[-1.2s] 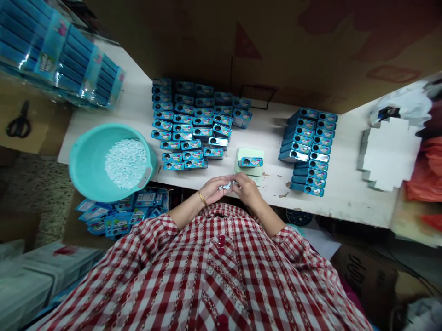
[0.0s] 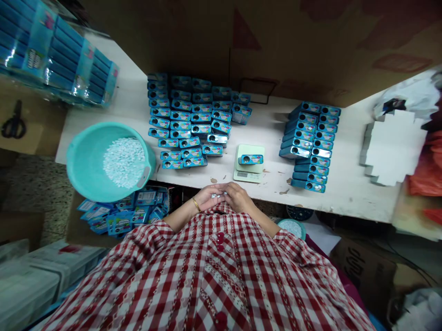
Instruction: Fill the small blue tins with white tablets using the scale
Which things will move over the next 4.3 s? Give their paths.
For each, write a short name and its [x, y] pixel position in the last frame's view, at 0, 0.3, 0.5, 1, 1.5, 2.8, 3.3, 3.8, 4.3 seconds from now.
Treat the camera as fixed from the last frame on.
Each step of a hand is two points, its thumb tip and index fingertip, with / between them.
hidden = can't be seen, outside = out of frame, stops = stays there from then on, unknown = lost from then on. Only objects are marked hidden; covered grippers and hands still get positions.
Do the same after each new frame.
handful of white tablets: [215, 196] [226, 178] [223, 178] [218, 196] [217, 199] [217, 186] [226, 183] [221, 184] [217, 193]
left hand: [222, 194]/[229, 185] [231, 177]/[237, 168] [227, 177]/[233, 168] [224, 195]/[231, 184] [224, 198]/[231, 187] [222, 183]/[227, 177] [232, 182]/[240, 171] [224, 171]/[234, 172] [221, 180]/[226, 184]
right hand: [225, 194]/[219, 191] [242, 170]/[238, 165] [250, 162]/[244, 157] [225, 196]/[219, 192] [226, 197]/[222, 196] [255, 174]/[253, 169] [235, 177]/[231, 176] [228, 186]/[223, 177] [222, 195]/[217, 191]

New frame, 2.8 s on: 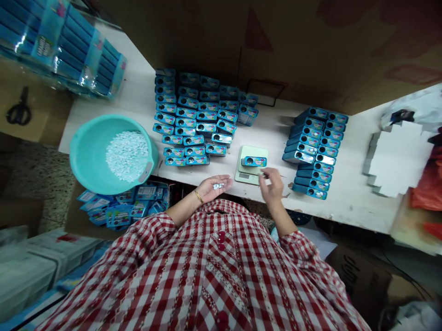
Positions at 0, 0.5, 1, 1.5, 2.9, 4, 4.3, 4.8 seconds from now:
small blue tin: [255, 161] [255, 161] [255, 161] [255, 161] [255, 161] [246, 121] stops
small blue tin: [305, 157] [305, 157] [305, 157] [305, 157] [305, 157] [305, 157] [305, 156] [261, 162]
handful of white tablets: [219, 186] [229, 183] [223, 184] [219, 193] [217, 196] [211, 187] [215, 188] [222, 189]
left hand: [224, 183]/[229, 178] [234, 183]/[242, 172] [226, 171]/[237, 173] [223, 180]/[228, 184] [222, 180]/[234, 184] [215, 177]/[219, 180] [219, 179]/[222, 182] [226, 179]/[230, 183]
right hand: [258, 177]/[256, 171] [238, 178]/[234, 176] [230, 186]/[225, 178] [223, 195]/[218, 190] [220, 198]/[216, 196] [251, 126]/[248, 117] [290, 156]/[291, 150] [263, 166]/[260, 164]

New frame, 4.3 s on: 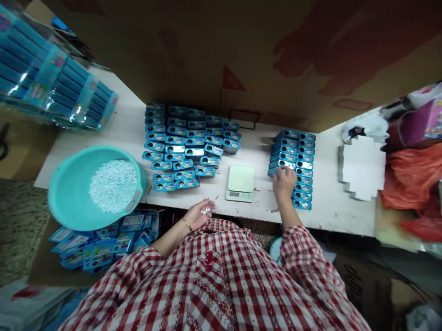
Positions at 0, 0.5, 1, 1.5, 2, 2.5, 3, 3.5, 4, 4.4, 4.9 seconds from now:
small blue tin: [285, 172] [248, 181] [243, 181] [243, 181] [240, 180] [234, 185] [238, 188] [239, 186] [245, 182] stops
handful of white tablets: [206, 211] [212, 210] [212, 212] [212, 213] [219, 188] [221, 187] [223, 187] [223, 186] [208, 201] [209, 215] [209, 218]
left hand: [210, 200]/[213, 203] [217, 200]/[220, 204] [212, 201]/[218, 203] [212, 205]/[217, 207] [217, 180]/[224, 179] [221, 177]/[227, 177] [225, 178]/[228, 178] [224, 178]/[228, 177] [209, 194]/[214, 193] [213, 209]/[219, 204] [213, 210]/[217, 210]
right hand: [273, 172]/[273, 167] [250, 184]/[247, 182] [213, 218]/[207, 212] [225, 211]/[221, 207] [244, 184]/[242, 176] [232, 194]/[223, 186] [242, 192]/[233, 181] [246, 191]/[243, 181] [247, 190]/[251, 179] [214, 217]/[210, 210] [214, 222]/[211, 218]

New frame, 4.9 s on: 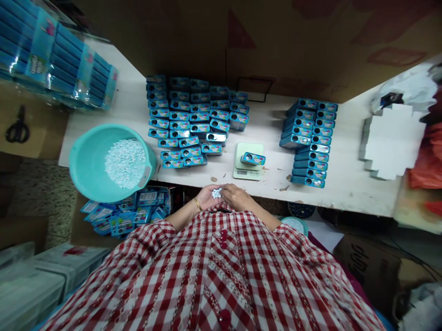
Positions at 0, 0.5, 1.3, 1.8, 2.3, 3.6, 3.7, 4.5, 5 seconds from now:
small blue tin: [253, 159] [253, 159] [253, 159] [253, 159] [241, 128] stops
small blue tin: [300, 140] [300, 140] [300, 140] [300, 140] [300, 140] [300, 140] [300, 140] [300, 140] [248, 161]
handful of white tablets: [217, 193] [221, 191] [216, 186] [211, 183] [204, 180] [213, 185] [213, 185] hidden hidden
left hand: [221, 186]/[224, 186] [224, 185]/[229, 184] [219, 179]/[225, 176] [213, 177]/[219, 173] [206, 175]/[211, 171] [216, 179]/[222, 176] [215, 179]/[221, 176] [110, 163]/[128, 155] [212, 158]/[221, 157]
right hand: [222, 197]/[218, 194] [228, 194]/[223, 191] [278, 158]/[273, 157] [259, 165]/[264, 152] [244, 132]/[244, 124] [276, 163]/[277, 156] [274, 165]/[275, 158] [262, 165]/[266, 154] [255, 165]/[253, 156]

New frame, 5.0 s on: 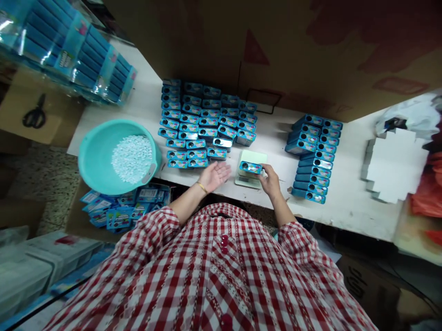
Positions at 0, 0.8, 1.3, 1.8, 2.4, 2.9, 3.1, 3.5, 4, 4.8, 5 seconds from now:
small blue tin: [251, 168] [252, 172] [252, 170] [256, 167] [256, 167] [256, 167] [256, 167] [256, 167] [255, 168] [221, 162] [221, 162]
handful of white tablets: hidden [233, 170] [231, 171] [213, 183] [213, 184] [224, 189] [224, 193] [226, 185] [205, 188] [214, 184] [219, 184]
left hand: [217, 162]/[226, 162] [235, 162]/[239, 162] [232, 163]/[238, 162] [215, 175]/[220, 173] [215, 177]/[221, 175] [226, 184]/[233, 179] [228, 190]/[238, 185] [229, 181]/[236, 179] [208, 182]/[214, 177] [218, 180]/[224, 176] [222, 179]/[228, 176]
right hand: [258, 174]/[257, 165] [253, 179]/[242, 168] [259, 175]/[256, 165] [267, 179]/[275, 166] [271, 179]/[277, 170] [239, 192]/[236, 188] [229, 198]/[227, 196] [249, 177]/[246, 175] [257, 173]/[257, 164] [309, 199]/[310, 197] [308, 201]/[305, 200]

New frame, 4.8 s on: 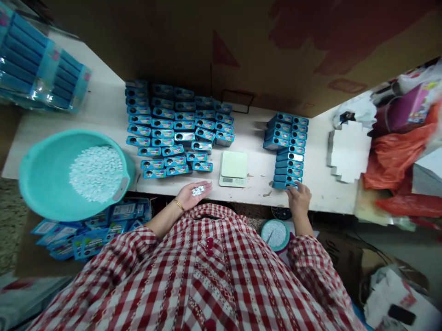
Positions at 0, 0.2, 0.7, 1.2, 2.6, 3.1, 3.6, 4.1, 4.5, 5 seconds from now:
small blue tin: [289, 186] [286, 187] [235, 167] [236, 167] [236, 167] [236, 167] [236, 167] [236, 167] [235, 167] [226, 182]
handful of white tablets: [198, 190] [203, 190] [203, 190] [205, 196] [198, 194] [202, 199] [202, 203] [204, 201] [206, 184] [212, 180]
left hand: [201, 186]/[207, 180] [205, 184]/[211, 180] [206, 185]/[213, 180] [208, 190]/[215, 188] [203, 184]/[211, 181] [205, 187]/[215, 185] [208, 192]/[214, 191] [208, 193]/[211, 194] [206, 176]/[212, 176] [212, 171]/[218, 171]
right hand: [288, 190]/[288, 188] [287, 192]/[285, 192] [235, 170]/[230, 169] [211, 205]/[208, 198] [239, 167]/[234, 164] [208, 200]/[202, 195] [206, 206]/[203, 204] [216, 200]/[213, 195] [238, 170]/[238, 163] [235, 183]/[229, 173]

